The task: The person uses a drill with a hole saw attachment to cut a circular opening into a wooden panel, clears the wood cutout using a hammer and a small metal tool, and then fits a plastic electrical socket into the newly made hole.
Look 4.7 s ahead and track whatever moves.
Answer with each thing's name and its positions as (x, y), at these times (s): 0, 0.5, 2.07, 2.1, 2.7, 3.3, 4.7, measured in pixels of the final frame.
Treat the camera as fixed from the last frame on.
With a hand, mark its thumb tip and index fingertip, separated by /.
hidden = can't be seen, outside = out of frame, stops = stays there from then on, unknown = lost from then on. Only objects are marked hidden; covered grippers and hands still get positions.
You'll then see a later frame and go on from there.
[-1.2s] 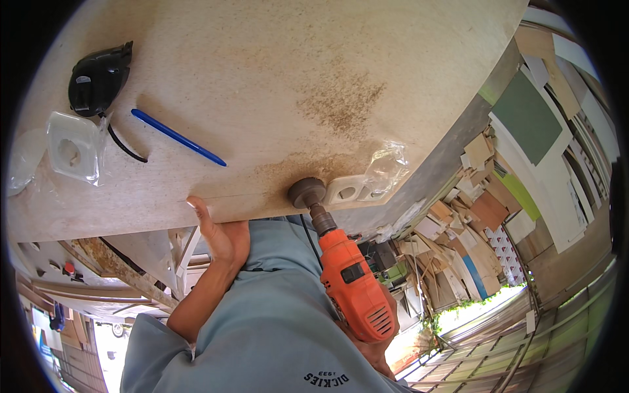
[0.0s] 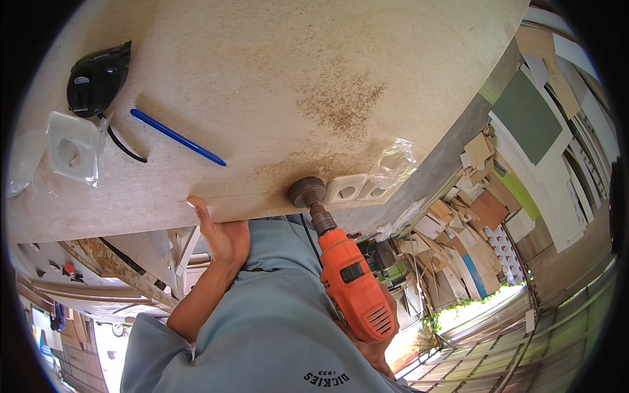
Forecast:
orange electric drill with hole saw: (348, 273) (347, 273) (347, 269) (347, 269) (347, 268) (348, 267) (379, 278)
right hand: (334, 323)/(373, 282) (334, 323)/(373, 282) (337, 309)/(377, 279) (337, 309)/(377, 279) (336, 310)/(375, 279) (338, 311)/(374, 277) (369, 320)/(382, 286)

